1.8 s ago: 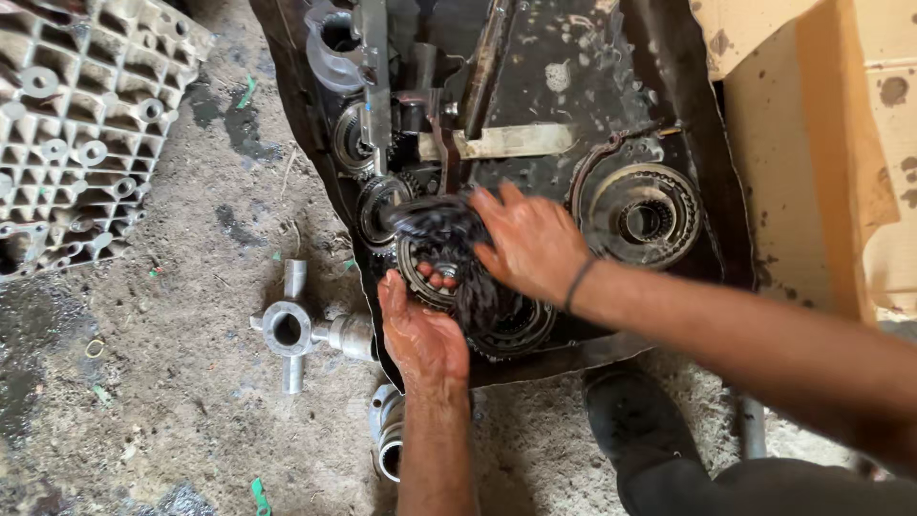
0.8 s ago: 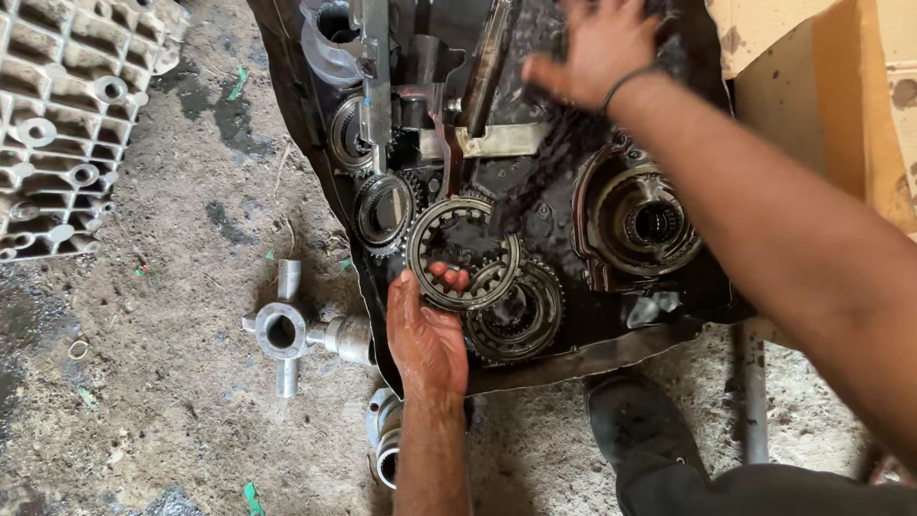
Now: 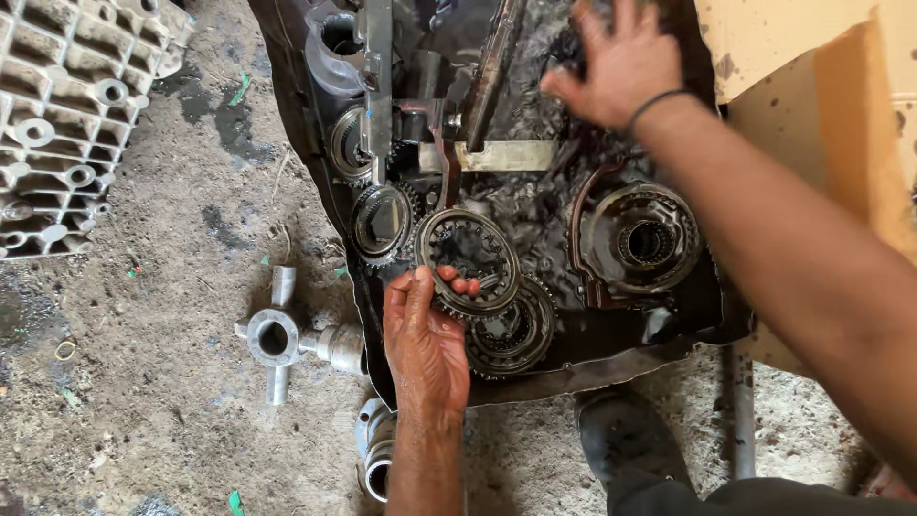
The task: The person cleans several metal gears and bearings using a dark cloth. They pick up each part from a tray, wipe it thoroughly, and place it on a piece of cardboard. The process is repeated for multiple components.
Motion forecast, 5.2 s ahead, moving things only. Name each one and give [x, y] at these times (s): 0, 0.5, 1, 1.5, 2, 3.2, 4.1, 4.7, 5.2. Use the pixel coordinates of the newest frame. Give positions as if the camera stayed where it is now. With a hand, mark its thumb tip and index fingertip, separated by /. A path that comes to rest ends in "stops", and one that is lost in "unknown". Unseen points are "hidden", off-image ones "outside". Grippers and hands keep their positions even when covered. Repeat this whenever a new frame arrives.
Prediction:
dark cloth: [576, 64] [583, 96] [423, 266] [521, 210] [516, 242] [572, 60] [545, 23] [562, 86] [429, 360]
toothed ring gear: [467, 262] [461, 260] [457, 259] [453, 258] [441, 272] [452, 278] [450, 274] [453, 270] [472, 219]
thin metal ring: [467, 262] [461, 259] [462, 255] [462, 250] [476, 251] [506, 210] stops
left hand: [417, 273]/[424, 273] [402, 281]/[415, 277] [418, 270]/[423, 250] [419, 267]/[427, 256] [403, 275]/[408, 278] [392, 284]/[409, 276] [390, 278]/[410, 269] [392, 273]/[412, 265] [409, 268]/[436, 249]
right hand: [556, 88]/[578, 17] [591, 44]/[565, 52] [414, 303]/[395, 277] [523, 236]/[511, 201] [495, 276]/[513, 256] [594, 108]/[568, 68] [544, 70]/[534, 22] [587, 18]/[570, 33] [405, 360]/[394, 323]

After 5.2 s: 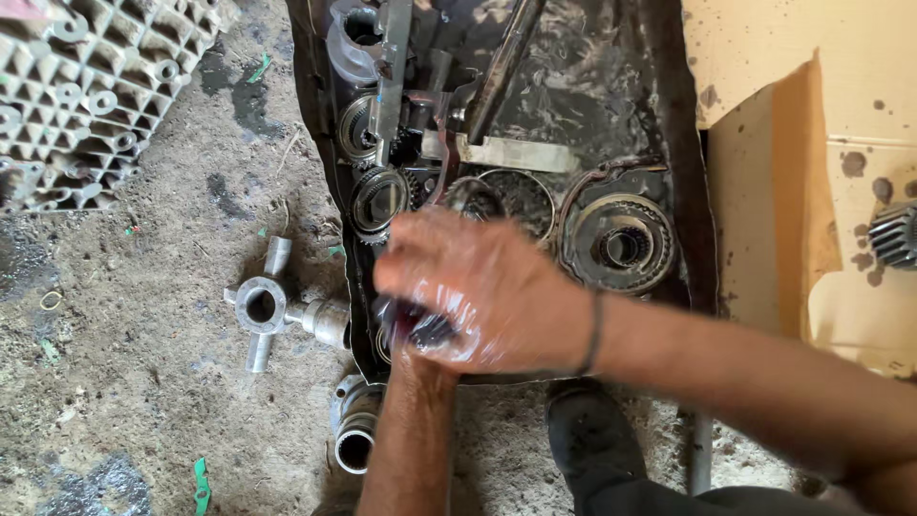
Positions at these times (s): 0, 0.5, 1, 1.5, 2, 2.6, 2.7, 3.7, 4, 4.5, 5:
dark cloth: [420, 321] [427, 242] [418, 245] [482, 192] [561, 123] [485, 227] [487, 222] [540, 92] [563, 60] [571, 97] [439, 192]
toothed ring gear: [470, 208] [453, 277] [439, 285] [455, 277] [444, 272] [433, 275] [434, 267] [403, 255] [394, 250] [393, 254] [413, 244]
left hand: [407, 247]/[434, 233] [394, 258]/[415, 246] [391, 261]/[413, 247] [403, 256]/[429, 246] [396, 260]/[409, 260] [398, 272]/[409, 255] [398, 272]/[407, 254] [367, 254]/[363, 245] [343, 259]/[354, 252] [363, 262]/[357, 246] [405, 236]/[385, 206]
right hand: [397, 321]/[391, 282] [452, 249]/[426, 239] [458, 251]/[417, 252] [482, 182]/[478, 159] [575, 71]/[549, 69] [469, 247]/[461, 203] [469, 244]/[465, 203] [537, 40]/[560, 13] [550, 87]/[551, 35] [555, 78]/[592, 52] [443, 228]/[415, 173]

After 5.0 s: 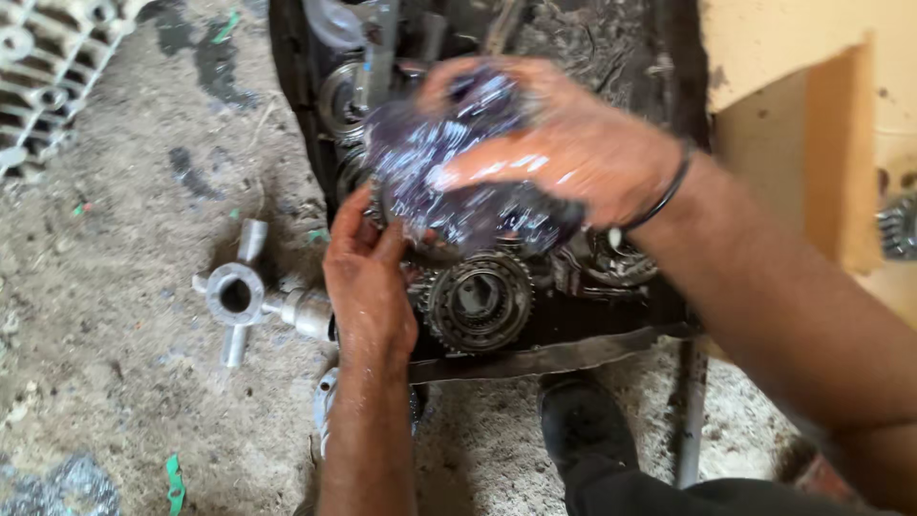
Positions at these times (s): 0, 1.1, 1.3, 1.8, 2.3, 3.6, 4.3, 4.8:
dark cloth: [466, 172] [509, 205] [437, 270] [406, 311] [453, 284] [582, 37] [495, 165] [334, 243]
toothed ring gear: [418, 226] [434, 231] [388, 225] [434, 228] [402, 272] [408, 235] [434, 241] [418, 240]
left hand: [410, 218]/[388, 184] [379, 226]/[415, 219] [353, 225]/[419, 200] [352, 243]/[425, 209] [335, 249]/[411, 200] [303, 222]/[354, 246] [381, 207]/[406, 207] [371, 225]/[407, 225]
right hand: [470, 214]/[438, 150] [494, 178]/[464, 165] [413, 272]/[404, 241] [388, 326]/[366, 302] [427, 283]/[433, 271] [565, 51]/[584, 9] [482, 155]/[452, 137] [316, 294]/[307, 231]

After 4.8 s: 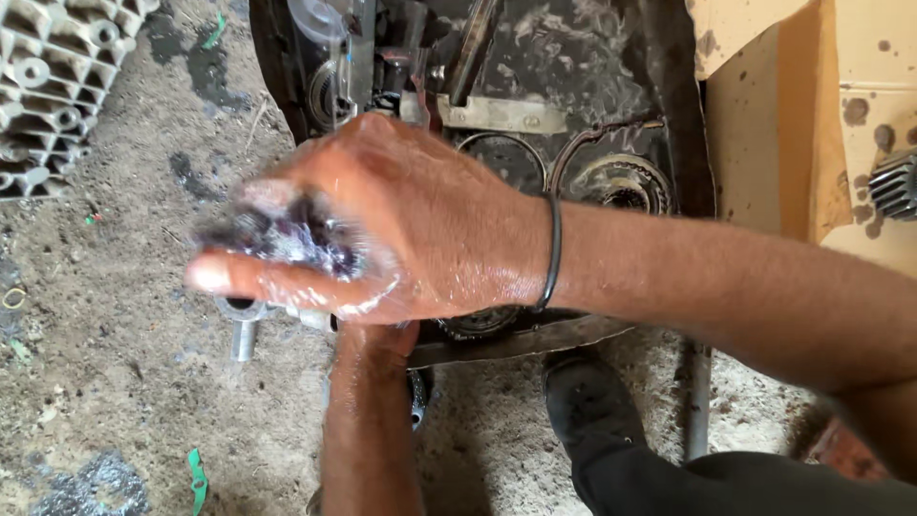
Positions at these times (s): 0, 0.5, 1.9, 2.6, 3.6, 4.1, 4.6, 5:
dark cloth: [287, 241] [493, 154] [471, 232] [534, 235] [588, 2] [534, 124] [374, 257] [487, 157]
toothed ring gear: [392, 233] [372, 234] [415, 242] [421, 238] [378, 229] [396, 212] [396, 219] [396, 225]
thin metal ring: [502, 162] [484, 185] [412, 238] [419, 238] [376, 226] [399, 211] [396, 219] [394, 226]
left hand: [344, 222]/[382, 219] [288, 229]/[362, 209] [349, 230]/[408, 223] [355, 236]/[404, 222] [321, 244]/[362, 211] [370, 231]/[388, 189] [329, 229]/[368, 201] [322, 241]/[369, 208]
right hand: [268, 293]/[261, 231] [457, 174]/[469, 163] [449, 259]/[448, 245] [478, 218]/[470, 193] [542, 51]/outside [517, 81]/[469, 83] [312, 266]/[313, 222] [442, 135]/[436, 142]

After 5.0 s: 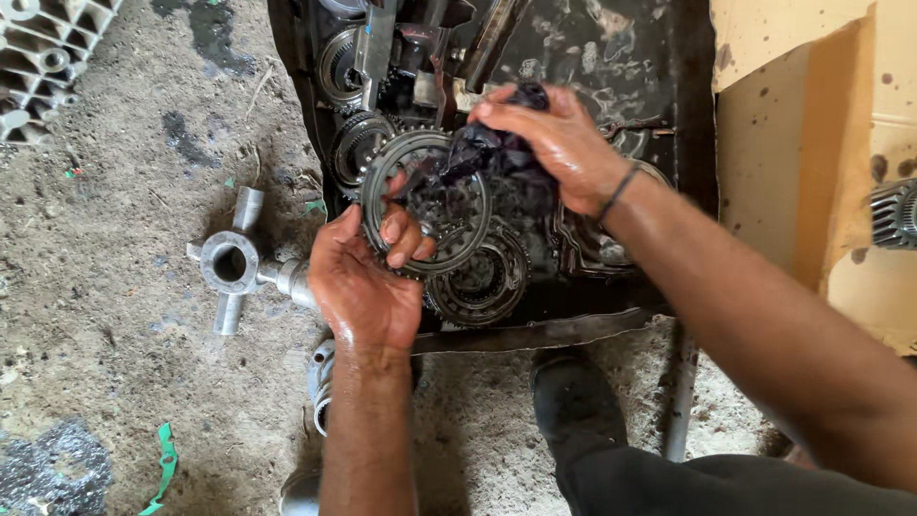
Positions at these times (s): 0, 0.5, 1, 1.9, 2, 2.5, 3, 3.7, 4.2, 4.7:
dark cloth: [502, 151] [476, 169] [466, 282] [472, 220] [468, 234] [506, 161] [511, 164] [519, 168] stops
toothed ring gear: [426, 202] [434, 226] [387, 228] [396, 224] [391, 228] [404, 238] [407, 133] outside outside hidden
left hand: [350, 211]/[399, 183] [373, 206]/[386, 182] [292, 212]/[412, 170] [302, 224]/[384, 164] [301, 222]/[383, 166] [320, 209]/[376, 178] [371, 138]/[399, 154] [324, 170]/[356, 175] [363, 171]/[377, 187] [386, 180]/[403, 185]
right hand: [481, 116]/[471, 124] [457, 170]/[446, 145] [483, 291]/[437, 258] [467, 225]/[477, 205] [461, 248]/[465, 221] [483, 168]/[496, 135] [504, 160]/[509, 89] outside outside outside

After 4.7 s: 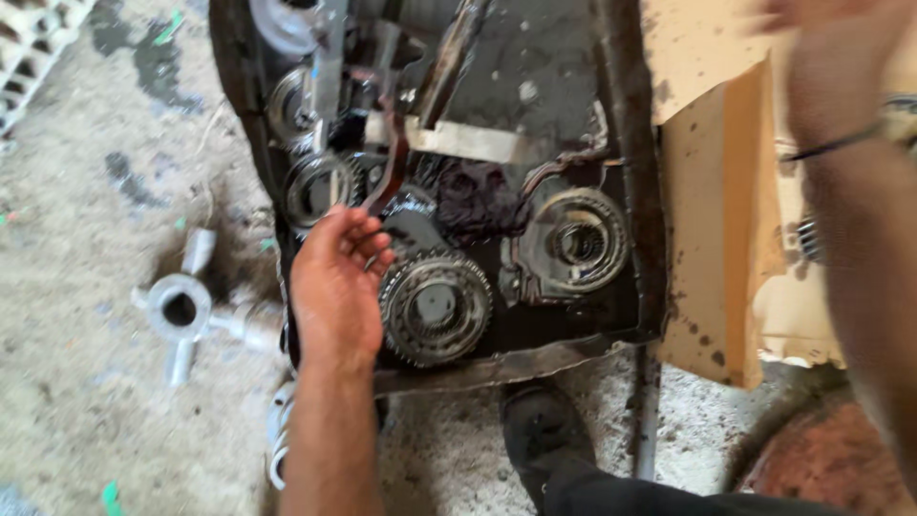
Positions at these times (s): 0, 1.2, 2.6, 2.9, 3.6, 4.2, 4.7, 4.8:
dark cloth: [476, 198] [548, 13] [510, 76] [512, 80] [516, 88] [465, 207] [358, 345] [381, 320]
thick helical gear: [434, 305] [434, 305] [455, 274] [458, 273] [456, 285] [450, 302] [441, 256] [446, 253]
left hand: [337, 214]/[356, 218] [417, 298]/[392, 256] [451, 301]/[421, 259] [478, 301]/[432, 260] [422, 268]/[413, 266] [386, 282]/[399, 272] [382, 300]/[406, 288] [382, 294]/[405, 282]
right hand: outside [525, 68]/[543, 17] [510, 107]/[515, 71] unknown

